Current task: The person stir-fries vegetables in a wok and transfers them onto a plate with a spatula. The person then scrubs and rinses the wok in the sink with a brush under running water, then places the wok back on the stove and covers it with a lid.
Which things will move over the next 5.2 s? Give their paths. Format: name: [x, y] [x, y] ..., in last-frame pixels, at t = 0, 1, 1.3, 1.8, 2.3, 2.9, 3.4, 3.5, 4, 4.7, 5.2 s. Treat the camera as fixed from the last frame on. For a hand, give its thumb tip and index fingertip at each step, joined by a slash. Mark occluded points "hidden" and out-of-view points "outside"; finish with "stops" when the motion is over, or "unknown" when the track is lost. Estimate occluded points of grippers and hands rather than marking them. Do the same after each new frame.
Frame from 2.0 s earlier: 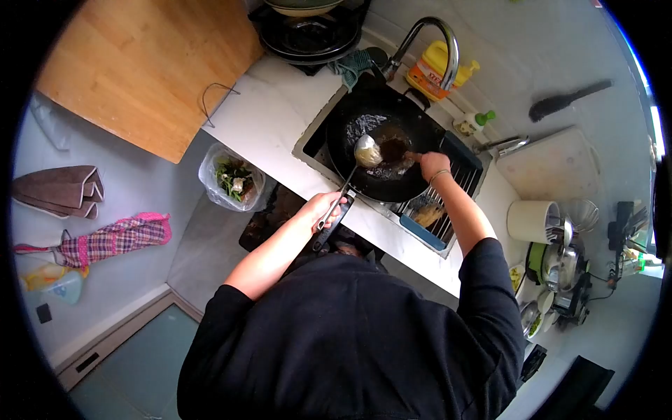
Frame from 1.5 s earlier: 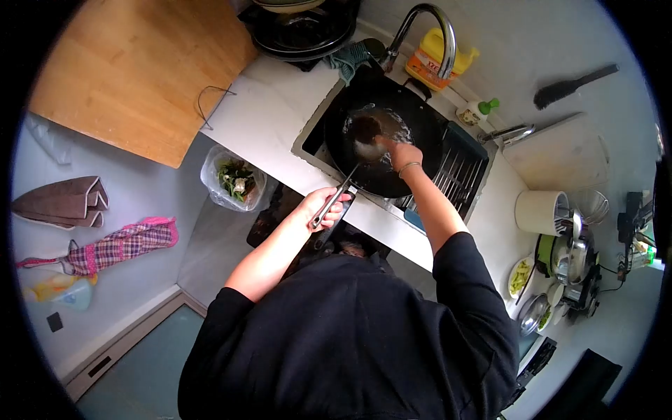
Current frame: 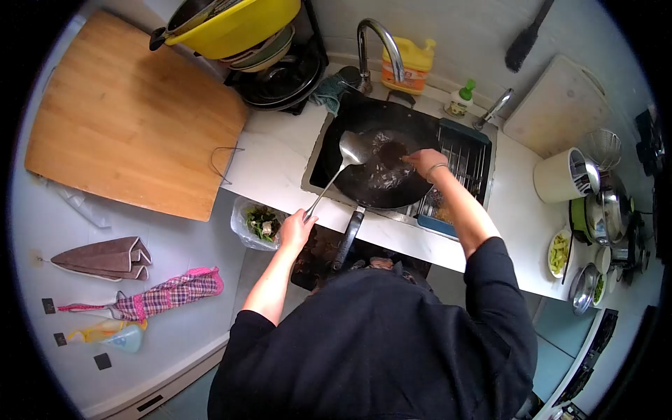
metal spatula: [334, 178] [338, 173] [327, 173] [334, 184] [332, 185] [331, 189] [330, 182] [334, 184] [334, 179] [338, 204] [342, 201]
wooden-handled pot brush: [402, 157] [388, 155] [404, 166] [377, 139] [362, 162] [388, 162] [401, 164] [396, 154] [399, 156] [396, 149] [374, 169]
left hand: [316, 218]/[304, 219] [331, 216]/[321, 219] [319, 216]/[307, 220] [319, 221]/[307, 224] [326, 219]/[314, 222] [320, 230]/[310, 229] [318, 224]/[307, 225] [317, 224]/[306, 223] [319, 220]/[308, 220] [343, 226]/[340, 232] [354, 228]/[351, 228]
right hand: [413, 163]/[411, 157] [399, 171]/[398, 164] [413, 168]/[414, 166] [386, 143]/[391, 142] [388, 174]/[387, 163] [408, 171]/[407, 164] [411, 167]/[412, 164] [413, 164]/[412, 158] [407, 160]/[406, 157] [406, 157]/[405, 151] [392, 177]/[388, 170]

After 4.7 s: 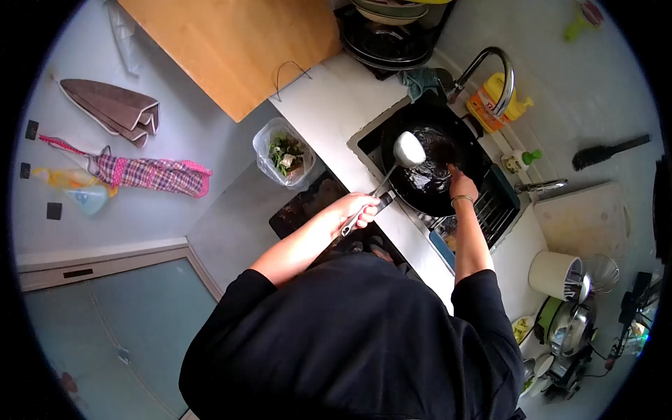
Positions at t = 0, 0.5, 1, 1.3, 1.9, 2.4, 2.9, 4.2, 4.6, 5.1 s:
metal spatula: [385, 178] [388, 178] [377, 173] [369, 164] [372, 163] [369, 165] [365, 167] [360, 164] stops
wooden-handled pot brush: [449, 164] [425, 168] [413, 169] [448, 159] [441, 161] [437, 161] [443, 177] [414, 189] [446, 119] [414, 181]
left hand: [378, 200]/[373, 204] [384, 208]/[381, 206] [361, 225]/[354, 214] [356, 213]/[348, 203] [357, 211]/[349, 203] [358, 214]/[351, 204] [358, 213]/[354, 203] stops
right hand: [454, 176]/[455, 170] [436, 184]/[436, 177] [425, 181]/[425, 177] [456, 172]/[451, 166] [452, 173]/[443, 165] [442, 171]/[439, 168] [448, 184]/[444, 177] [423, 183]/[438, 192] [467, 124]/[462, 123] [433, 185]/[426, 185]

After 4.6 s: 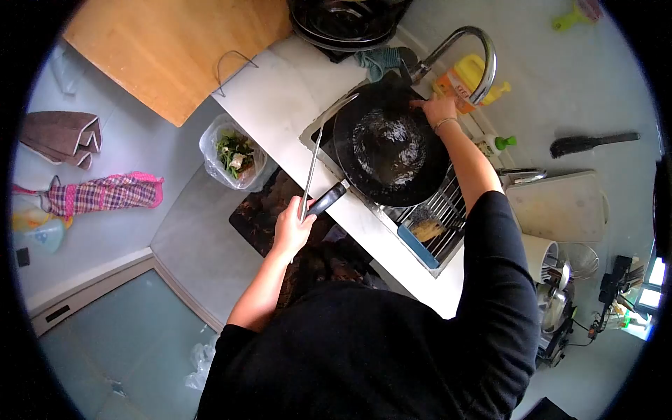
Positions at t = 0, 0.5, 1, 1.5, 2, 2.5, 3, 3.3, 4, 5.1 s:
wooden-handled pot brush: [411, 103] [377, 175] [404, 183] [410, 173] [407, 177] [400, 180] [394, 180] [405, 94] [361, 169] [378, 133]
right hand: [434, 109]/[429, 107] [399, 179]/[390, 177] [421, 189]/[405, 179] [416, 182]/[405, 173] [416, 187]/[403, 174] [407, 187]/[398, 176] [405, 190]/[395, 180] [411, 112]/[408, 111] [374, 166]/[386, 179] [393, 146]/[386, 143]

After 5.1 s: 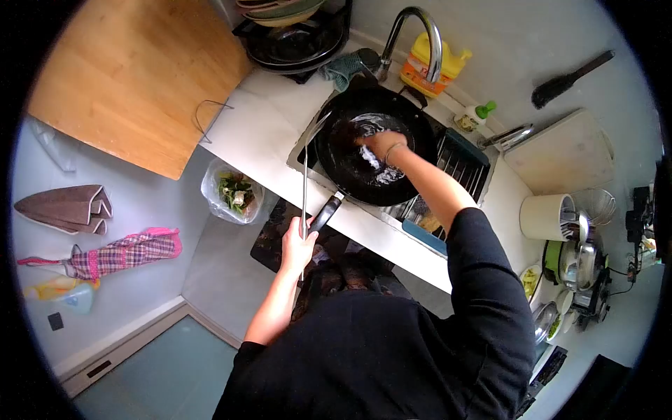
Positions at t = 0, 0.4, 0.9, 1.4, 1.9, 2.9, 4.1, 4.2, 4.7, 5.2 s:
black wok: [376, 146] [374, 146] [377, 147] [380, 148] [385, 149] [398, 151] [375, 149] stops
metal spatula: [306, 181] [304, 181] [306, 179] [306, 179] [303, 179] [445, 192] [389, 143] [384, 136] [391, 165] [381, 160]
wooden-handled pot brush: [356, 139] [383, 182] [375, 180] [361, 163] [394, 180] [454, 214] stops
left hand: [315, 233]/[305, 226] [315, 233]/[306, 225] [315, 234]/[307, 225] [315, 233]/[307, 227] [315, 233]/[308, 225] [437, 229]/[436, 229] [324, 221]/[327, 223] [324, 221]/[327, 223] [326, 213]/[336, 222] [328, 219]/[333, 223]
right hand: [375, 147]/[368, 145] [401, 186]/[391, 184] [394, 187]/[391, 184] [383, 173]/[377, 169] [436, 154]/[437, 148] [436, 235]/[425, 233] [392, 191]/[395, 166] [387, 185]/[389, 159] [413, 204]/[403, 179] [398, 197]/[391, 173]

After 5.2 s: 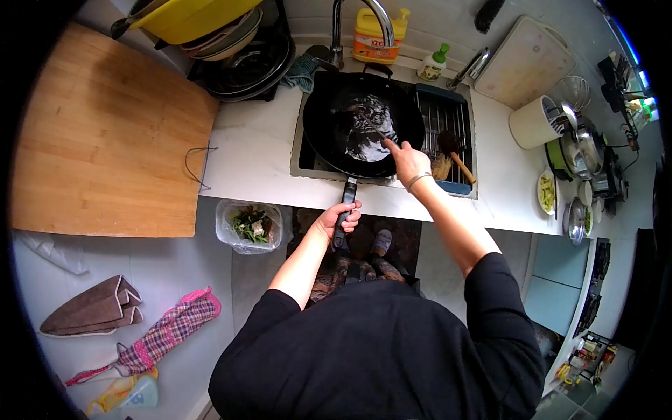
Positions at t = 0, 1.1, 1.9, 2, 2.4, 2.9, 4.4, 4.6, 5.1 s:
metal spatula: [376, 132] [377, 123] [373, 114] [375, 114] [409, 115] [449, 148] [441, 158] [436, 162] [406, 177]
left hand: [352, 205]/[358, 206] [353, 202]/[357, 204] [355, 204]/[356, 205] [355, 204]/[356, 205] [355, 204]/[353, 206] [360, 207]/[355, 205] [366, 207]/[369, 205] [365, 211]/[361, 212] [332, 75]/[323, 56]
right hand: [405, 158]/[390, 140] [409, 142]/[392, 127] [412, 125]/[389, 117] [416, 122]/[392, 116] [451, 130]/[432, 121] [473, 183]/[470, 160] [451, 205]/[453, 194] [447, 205]/[447, 195] [427, 218]/[419, 216]

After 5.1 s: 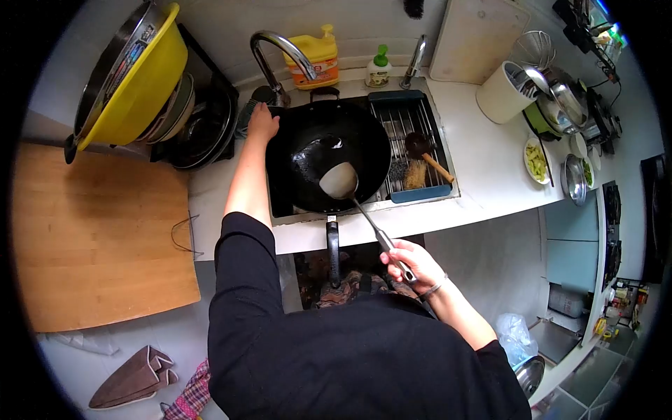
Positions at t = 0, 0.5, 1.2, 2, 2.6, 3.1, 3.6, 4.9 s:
metal spatula: [364, 213] [336, 228] [323, 218] [337, 172] [343, 166] [330, 171] [323, 197] [305, 205]
wooden-handled pot brush: [426, 155] [426, 155] [426, 155] [426, 155] [424, 150] [362, 132] [326, 152] [315, 152]
left hand: [278, 117]/[263, 101] [273, 119]/[263, 106] [278, 131]/[272, 116] [281, 119]/[276, 114] [329, 160]/[319, 171] [331, 196]/[349, 197] [319, 224]/[332, 225] [305, 251]/[296, 256]
right hand: [392, 251]/[386, 249] [362, 262]/[359, 264] [345, 244]/[342, 247] [352, 218]/[358, 192] [438, 172]/[441, 166] [384, 139]/[375, 129] [348, 145]/[336, 148] [343, 146]/[334, 142]

